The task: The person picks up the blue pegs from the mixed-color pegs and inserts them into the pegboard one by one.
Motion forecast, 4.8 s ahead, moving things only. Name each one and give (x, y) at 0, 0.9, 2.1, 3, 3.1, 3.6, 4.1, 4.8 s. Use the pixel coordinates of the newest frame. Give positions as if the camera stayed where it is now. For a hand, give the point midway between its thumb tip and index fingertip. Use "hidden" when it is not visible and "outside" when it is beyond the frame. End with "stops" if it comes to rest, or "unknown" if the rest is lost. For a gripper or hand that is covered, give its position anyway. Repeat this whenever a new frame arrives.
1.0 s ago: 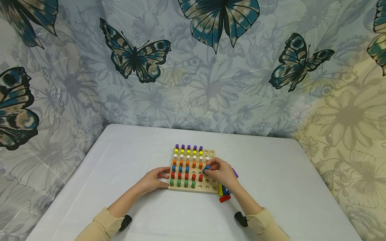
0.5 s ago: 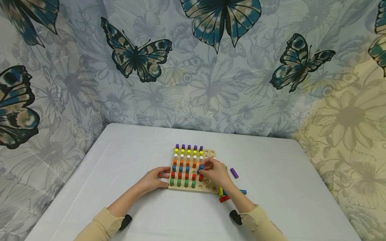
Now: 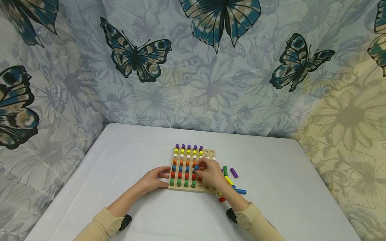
right hand: (201, 169) (199, 169) (205, 168) (220, 166) (222, 167) (232, 171) (238, 177) (242, 189)

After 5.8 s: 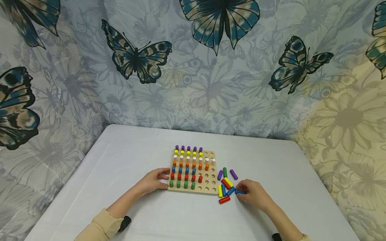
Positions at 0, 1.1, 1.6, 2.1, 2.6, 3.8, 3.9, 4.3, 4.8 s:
blue wooden peg: (240, 192) (228, 181) (222, 175) (215, 172) (207, 171) (201, 172) stops
right hand: (241, 194) (233, 183) (226, 176) (219, 173) (212, 172) (207, 173) (207, 172) (210, 171) (217, 170)

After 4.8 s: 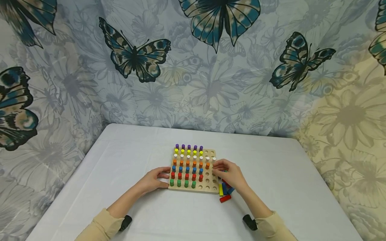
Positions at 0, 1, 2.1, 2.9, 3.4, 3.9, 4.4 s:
blue wooden peg: (230, 191) (230, 191) (231, 190) (232, 192) (231, 191) (225, 186) (221, 182)
right hand: (218, 169) (233, 177) (236, 191) (235, 195) (234, 192) (230, 187) (226, 184)

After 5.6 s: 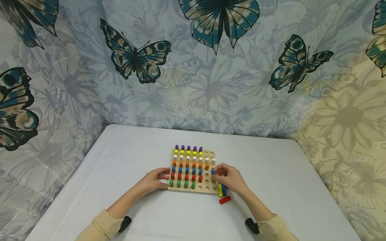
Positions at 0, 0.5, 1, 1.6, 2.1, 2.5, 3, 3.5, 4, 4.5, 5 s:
right hand: (218, 175) (214, 173) (214, 172) (213, 173) (213, 173) (215, 172) (219, 172) (226, 174) (229, 179) (229, 184) (228, 186)

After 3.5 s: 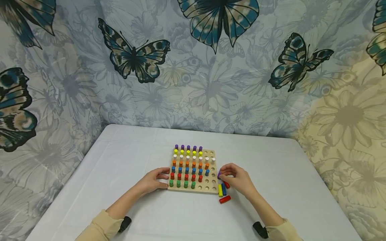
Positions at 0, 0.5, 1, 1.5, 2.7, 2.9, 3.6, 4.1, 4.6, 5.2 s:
blue wooden peg: (224, 189) (224, 189) (224, 189) (224, 189) (226, 188) (226, 188) (225, 182) (223, 178) (220, 174) (217, 172)
right hand: (226, 174) (229, 178) (229, 184) (228, 186) (228, 190) (228, 189) (229, 184) (229, 178) (225, 175) (223, 172)

